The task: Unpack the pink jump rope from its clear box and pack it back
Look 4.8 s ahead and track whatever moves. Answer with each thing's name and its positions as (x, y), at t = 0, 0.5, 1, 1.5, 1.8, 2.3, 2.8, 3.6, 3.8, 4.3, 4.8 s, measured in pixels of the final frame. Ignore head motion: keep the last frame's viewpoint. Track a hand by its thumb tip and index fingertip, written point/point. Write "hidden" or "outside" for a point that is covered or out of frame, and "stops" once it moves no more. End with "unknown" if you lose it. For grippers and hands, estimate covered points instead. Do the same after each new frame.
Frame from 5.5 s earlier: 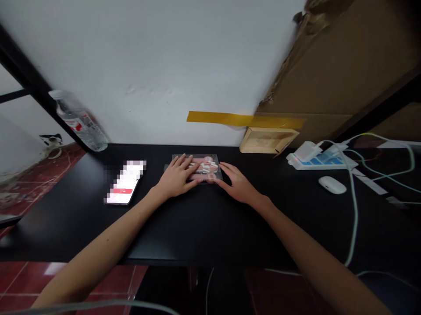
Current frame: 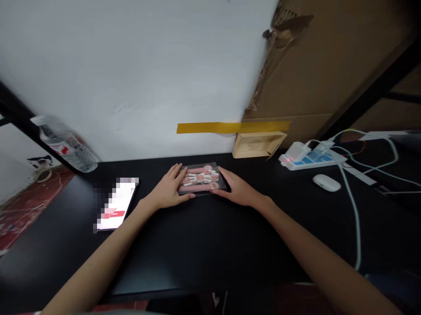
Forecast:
clear plastic box: (202, 179) (197, 182) (197, 181) (195, 178) (197, 181) (196, 182) (198, 184) stops
pink and white jump rope: (200, 178) (196, 181) (197, 180) (194, 177) (196, 180) (196, 181) (197, 183) stops
left hand: (192, 195)/(188, 168) (175, 173)/(177, 174) (180, 179)/(179, 168) (185, 193)/(178, 169) (185, 196)/(179, 169) (170, 173)/(171, 166) (178, 183)/(181, 177) (186, 189)/(189, 172) (185, 189)/(189, 172) (188, 193)/(189, 172) (187, 201)/(189, 173)
right hand: (213, 192)/(215, 165) (215, 191)/(213, 169) (215, 192)/(213, 168) (217, 185)/(215, 163) (214, 193)/(216, 162) (215, 192)/(211, 169) (219, 177)/(219, 165) (210, 189)/(205, 168) stops

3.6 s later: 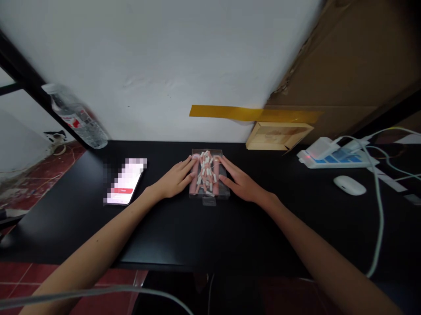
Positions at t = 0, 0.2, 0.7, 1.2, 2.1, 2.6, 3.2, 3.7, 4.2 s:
clear plastic box: (209, 174) (209, 174) (209, 174) (209, 174) (206, 172) (205, 167) (205, 166) (208, 167) (205, 169)
left hand: (194, 175)/(198, 158) (194, 175)/(198, 158) (196, 179)/(199, 158) (195, 186)/(199, 159) (206, 190)/(206, 164) (203, 185)/(205, 166) (198, 158)/(200, 153) (198, 186)/(200, 155) (198, 185)/(201, 157)
right hand: (220, 177)/(216, 156) (220, 177)/(216, 156) (220, 177)/(216, 156) (220, 177)/(216, 155) (224, 178)/(217, 161) (229, 177)/(226, 156) (226, 181)/(224, 159) (232, 179)/(230, 159) (229, 177)/(221, 162)

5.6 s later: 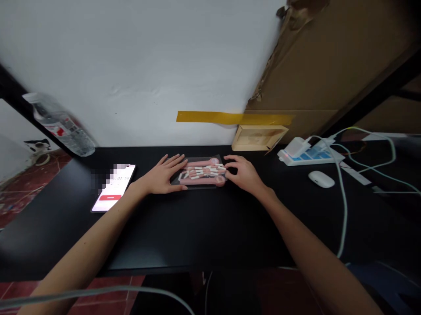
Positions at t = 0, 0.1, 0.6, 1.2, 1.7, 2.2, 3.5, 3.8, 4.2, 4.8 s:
clear plastic box: (197, 172) (195, 173) (192, 174) (188, 168) (181, 157) (181, 152) (193, 152) stops
pink and white jump rope: (203, 172) (210, 172) (209, 173) (212, 169) (222, 169) (222, 172) (201, 180) (194, 180) (197, 181) (198, 180)
left hand: (186, 189)/(188, 160) (184, 189)/(187, 161) (180, 191)/(184, 161) (182, 183)/(179, 157) (179, 166)/(177, 150) (182, 160)/(180, 146) (191, 192)/(195, 172) stops
right hand: (225, 171)/(221, 170) (230, 172)/(228, 171) (217, 183)/(212, 161) (218, 176)/(212, 163) (226, 181)/(220, 161) (229, 184)/(219, 165) (207, 194)/(200, 170) (196, 188)/(192, 167) (206, 193)/(199, 168) (202, 192)/(197, 170)

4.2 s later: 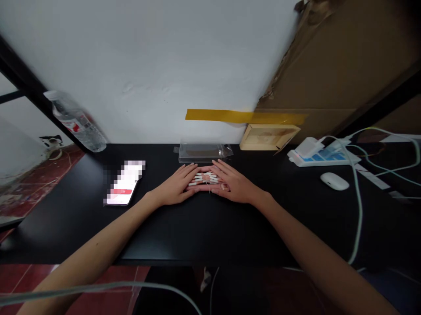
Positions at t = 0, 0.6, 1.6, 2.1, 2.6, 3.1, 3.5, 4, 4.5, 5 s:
pink and white jump rope: (205, 179) (205, 177) (205, 176) (205, 177) (205, 182) (203, 184) (214, 185) (217, 181) (194, 177) (192, 176)
left hand: (196, 190)/(203, 168) (197, 190)/(201, 169) (197, 188)/(200, 167) (197, 189)/(202, 169) (200, 196)/(200, 184) (197, 186)/(194, 170) (213, 198)/(209, 164) (211, 185)/(205, 162) (201, 181)/(206, 182) (192, 170)/(208, 174)
right hand: (213, 190)/(207, 165) (210, 189)/(205, 167) (209, 188)/(205, 164) (208, 191)/(204, 166) (219, 179)/(216, 164) (210, 181)/(213, 161) (205, 173)/(212, 154) (216, 158)/(219, 155) (181, 156)/(185, 150) (183, 152)/(182, 147)

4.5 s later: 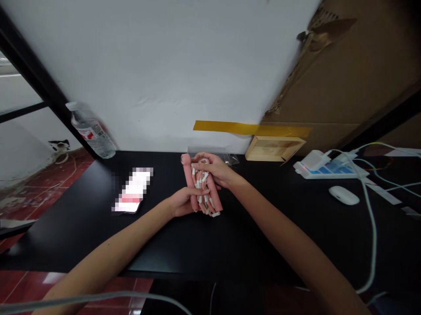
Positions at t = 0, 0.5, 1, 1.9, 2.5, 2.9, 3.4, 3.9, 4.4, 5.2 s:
pink and white jump rope: (203, 187) (201, 186) (204, 185) (209, 189) (212, 189) (213, 189) (210, 187) (209, 188) (210, 189) (218, 175)
left hand: (209, 191)/(214, 192) (201, 180)/(216, 184) (208, 192)/(222, 187) (214, 186)/(226, 193) (216, 186)/(228, 194) (215, 187)/(229, 190) (208, 183)/(226, 187) (207, 180)/(228, 185) (208, 181)/(229, 188) (210, 186)/(213, 174)
right hand: (191, 166)/(193, 160) (192, 162)/(191, 157) (210, 156)/(194, 165) (201, 164)/(195, 161) (207, 156)/(191, 164) (206, 157)/(193, 164) (209, 152)/(193, 160) (212, 151)/(193, 161) (213, 151)/(193, 159) (235, 166)/(226, 159)

